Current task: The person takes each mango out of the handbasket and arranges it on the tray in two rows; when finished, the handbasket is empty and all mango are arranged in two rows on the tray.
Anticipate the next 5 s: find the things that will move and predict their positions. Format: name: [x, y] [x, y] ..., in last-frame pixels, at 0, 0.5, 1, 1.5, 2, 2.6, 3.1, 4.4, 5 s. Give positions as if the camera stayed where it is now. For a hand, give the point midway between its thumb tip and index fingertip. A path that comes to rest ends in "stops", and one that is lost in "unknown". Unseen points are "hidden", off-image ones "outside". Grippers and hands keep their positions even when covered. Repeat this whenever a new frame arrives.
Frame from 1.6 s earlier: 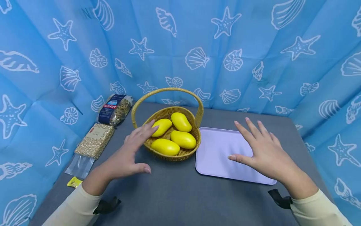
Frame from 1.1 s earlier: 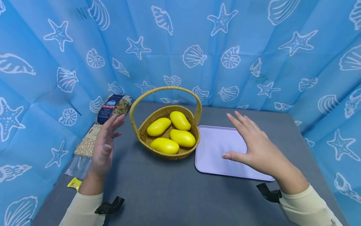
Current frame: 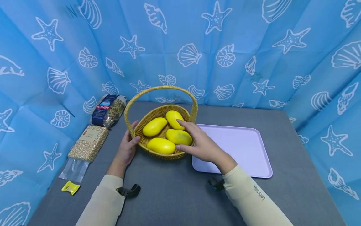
yellow mango: [179, 137] [175, 137] [172, 135] [175, 133] [189, 134] [208, 132] [215, 134] stops
right hand: [180, 133] [176, 137] [176, 137] [180, 134] [193, 135] [211, 133] [218, 134] [219, 132] [220, 128]

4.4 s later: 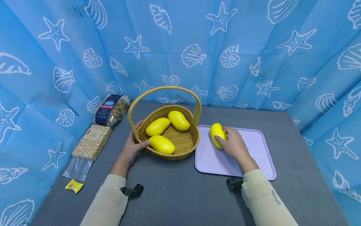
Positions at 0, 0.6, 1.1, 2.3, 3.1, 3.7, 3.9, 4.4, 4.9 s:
yellow mango: [162, 145] [162, 145] [162, 145] [162, 145] [160, 143] [160, 145] [160, 145] [160, 143] [165, 136]
right hand: [223, 133] [224, 128] [221, 121] [178, 131] [163, 141] [163, 143] [163, 143] [164, 142] [169, 136]

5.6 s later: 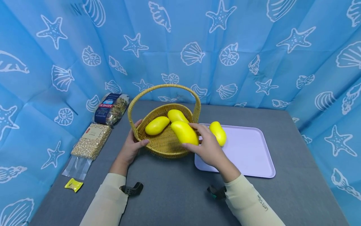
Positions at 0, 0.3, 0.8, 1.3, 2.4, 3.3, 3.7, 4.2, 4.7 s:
yellow mango: [184, 133] [195, 133] [213, 133] [231, 132] [244, 136] stops
right hand: [189, 134] [200, 134] [217, 132] [235, 131] [249, 135] [248, 133] [250, 131] [257, 120] [245, 115]

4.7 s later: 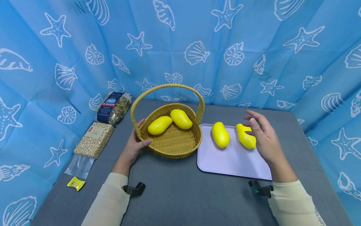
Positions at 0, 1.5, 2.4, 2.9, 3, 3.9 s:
yellow mango: [181, 119] [181, 119] [175, 119] [171, 122] stops
right hand: [250, 116] [183, 118] [176, 119] [175, 122] stops

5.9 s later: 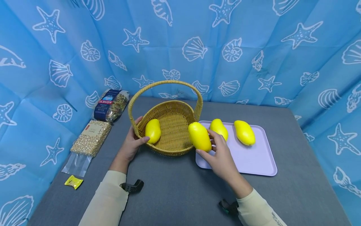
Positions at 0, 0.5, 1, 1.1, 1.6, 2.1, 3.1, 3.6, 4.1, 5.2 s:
yellow mango: [200, 137] [209, 147] [216, 154] stops
right hand: [206, 140] [215, 150] [221, 157] [221, 157] [221, 155] [222, 155] [225, 140] [216, 133] [190, 131] [162, 120]

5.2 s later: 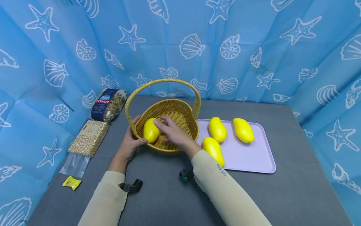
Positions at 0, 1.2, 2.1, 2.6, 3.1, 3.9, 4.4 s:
yellow mango: [151, 130] [153, 135] [169, 128] [190, 133] [216, 144] [241, 153] [241, 154]
right hand: [160, 119] [157, 134] [174, 130] [194, 135] [221, 146] [244, 154] [246, 156]

